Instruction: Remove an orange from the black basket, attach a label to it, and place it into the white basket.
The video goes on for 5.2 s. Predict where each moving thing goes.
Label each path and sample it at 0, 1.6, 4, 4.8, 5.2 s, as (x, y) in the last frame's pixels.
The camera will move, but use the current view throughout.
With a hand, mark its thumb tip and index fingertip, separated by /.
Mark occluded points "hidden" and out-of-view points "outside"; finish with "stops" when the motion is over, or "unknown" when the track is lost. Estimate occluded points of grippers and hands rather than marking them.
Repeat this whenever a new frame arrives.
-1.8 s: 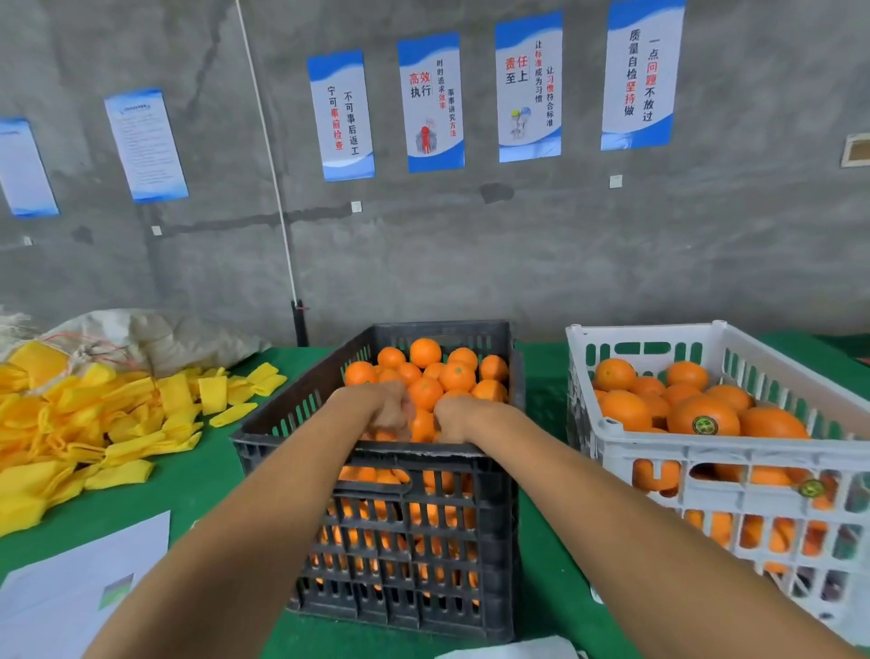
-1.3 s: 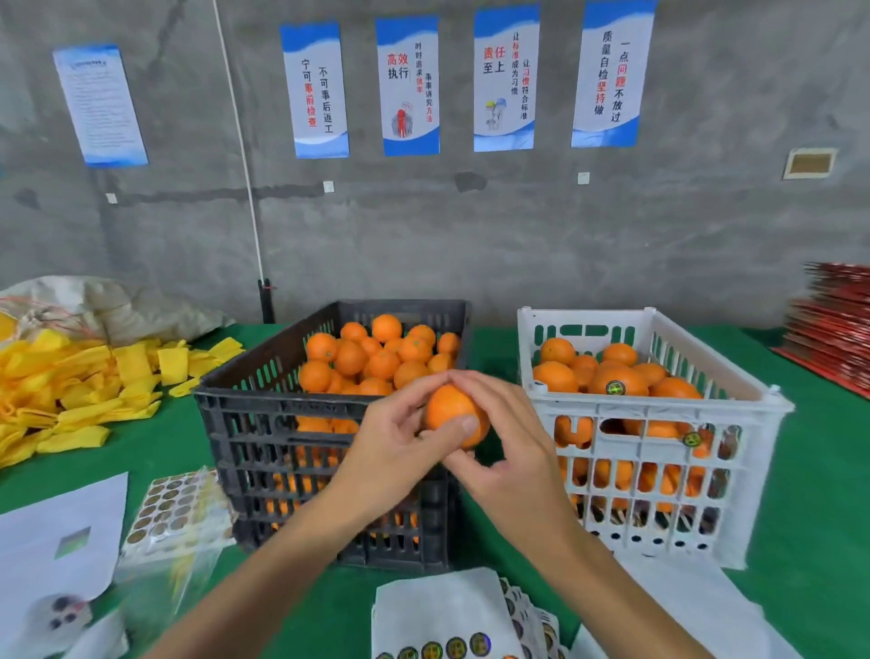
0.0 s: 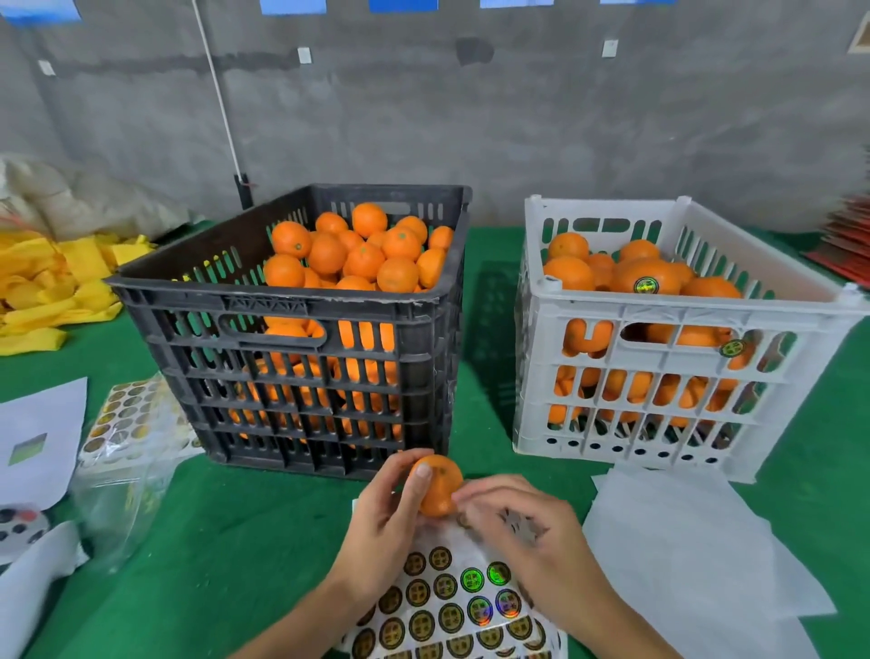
orange: (435, 485) (520, 372) (576, 266) stops
orange: hidden hidden hidden (441, 492) (410, 485)
left hand: (424, 467)/(438, 454) (546, 362)/(518, 331) (356, 283)/(344, 243) (468, 525)/(466, 452) (435, 504)/(410, 451)
right hand: (470, 506)/(454, 509) (524, 415)/(545, 338) (367, 262)/(374, 277) (470, 464)/(458, 446) (435, 580)/(436, 513)

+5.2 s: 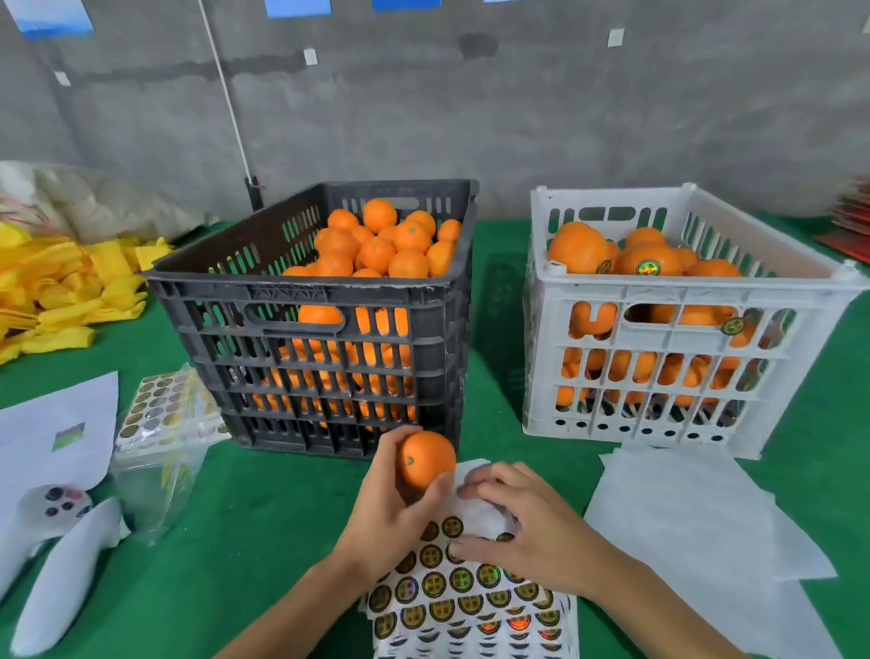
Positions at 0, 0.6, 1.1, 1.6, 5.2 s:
orange: (426, 461) (426, 460) (429, 463) (450, 480) hidden
round shiny label: hidden (451, 523) (454, 508) (457, 490) hidden
left hand: (450, 477)/(425, 430) (446, 472)/(422, 431) (453, 477)/(427, 432) (476, 505)/(460, 442) unknown
right hand: (451, 546)/(451, 488) (451, 539)/(442, 513) (452, 538)/(447, 537) (472, 484)/(450, 479) (341, 246)/(387, 205)

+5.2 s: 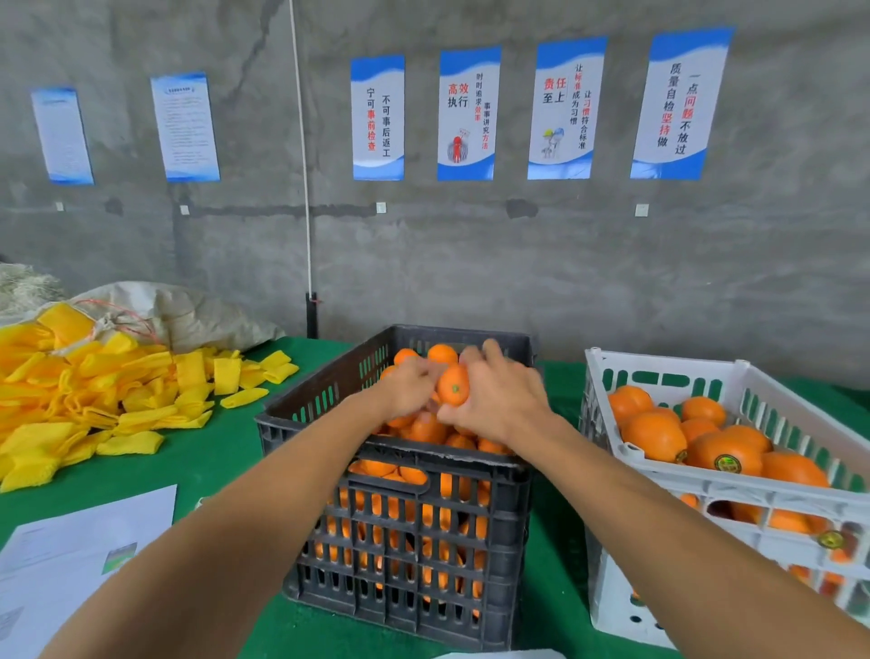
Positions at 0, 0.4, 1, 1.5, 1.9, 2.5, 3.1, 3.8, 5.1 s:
orange: (454, 385) (539, 398) outside (475, 650) (478, 650) outside outside (708, 391) hidden
right hand: (430, 408)/(468, 369) (527, 423)/(569, 357) outside/(506, 636) outside outside outside/(505, 654) outside/(504, 635) (704, 424)/(749, 366) (482, 413)/(476, 405)

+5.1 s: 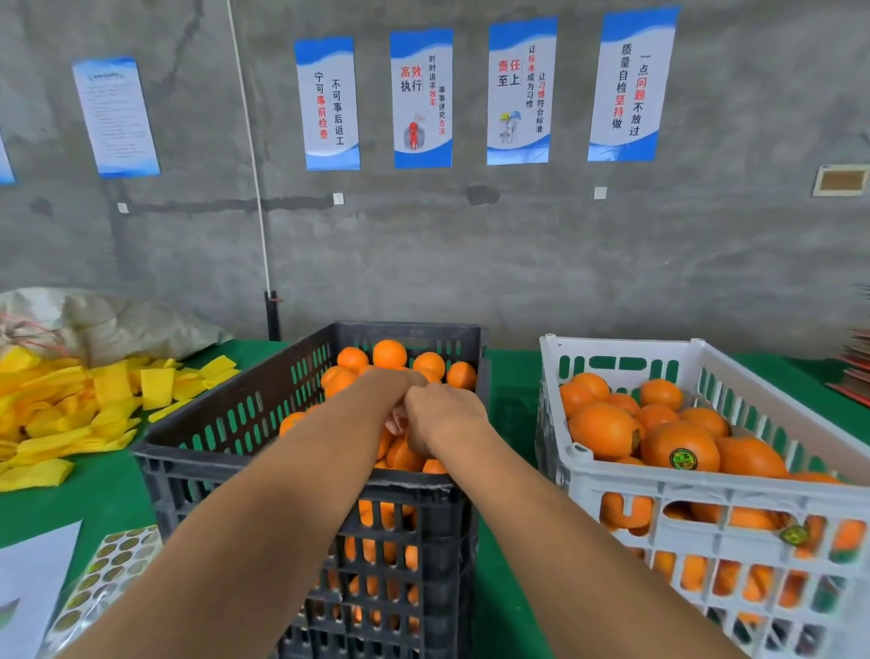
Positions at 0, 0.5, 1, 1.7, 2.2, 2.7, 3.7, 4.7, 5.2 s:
orange: hidden hidden (404, 352) outside outside outside outside hidden hidden
left hand: (414, 393)/(402, 409) (410, 391)/(403, 396) (431, 373)/(392, 326) outside outside outside outside/(417, 647) (370, 407)/(363, 386) (351, 420)/(341, 389)
right hand: (419, 418)/(415, 409) (413, 410)/(420, 390) (383, 398)/(426, 313) outside outside outside outside (507, 374)/(508, 358) (375, 417)/(394, 436)

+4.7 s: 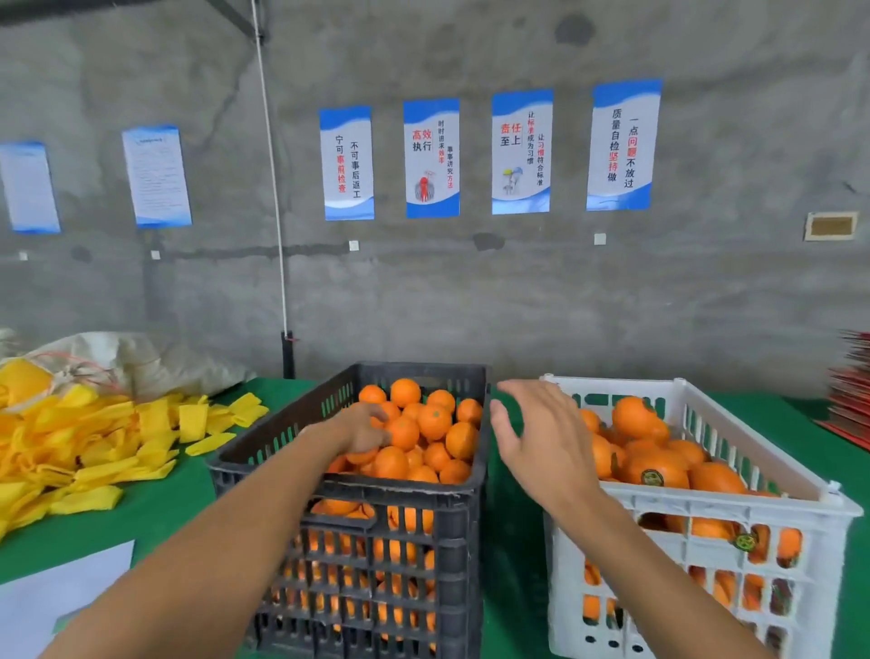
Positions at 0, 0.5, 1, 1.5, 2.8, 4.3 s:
orange: hidden hidden (399, 384) (414, 527) outside (491, 573)
left hand: (388, 436)/(382, 418) (371, 448)/(362, 421) (409, 398)/(401, 371) (429, 552)/(408, 487) outside/(388, 636) (497, 579)/(484, 525)
right hand: (500, 405)/(501, 393) (394, 443)/(411, 458) (419, 393)/(416, 382) (462, 521)/(446, 506) outside (480, 613)/(515, 540)

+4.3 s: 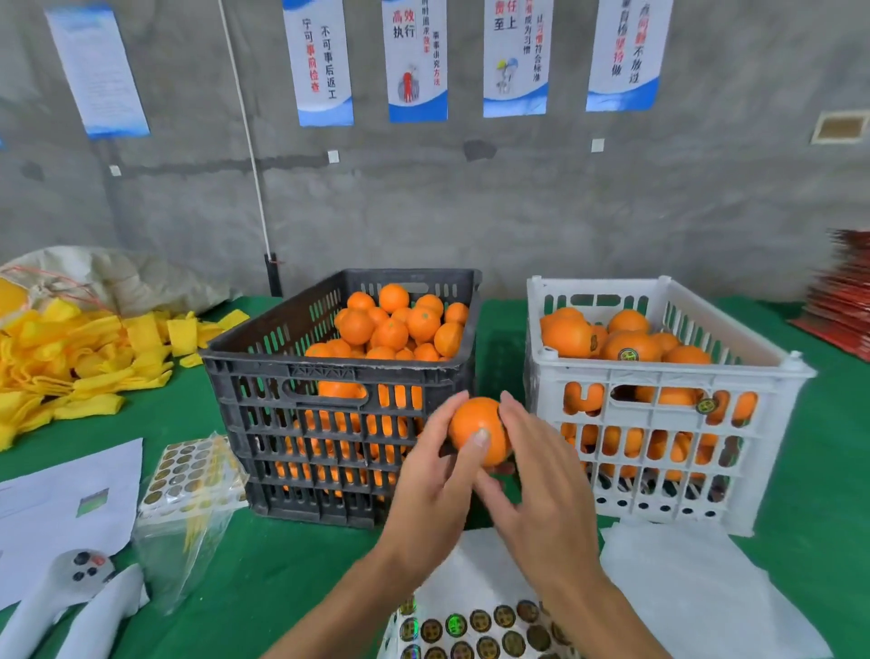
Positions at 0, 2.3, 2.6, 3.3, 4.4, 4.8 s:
orange: hidden hidden hidden (458, 393) (430, 524) (429, 526)
right hand: (470, 463)/(503, 404) (420, 336)/(432, 352) (424, 331)/(437, 347) (458, 413)/(486, 355) (464, 620)/(465, 595) (469, 611)/(463, 579)

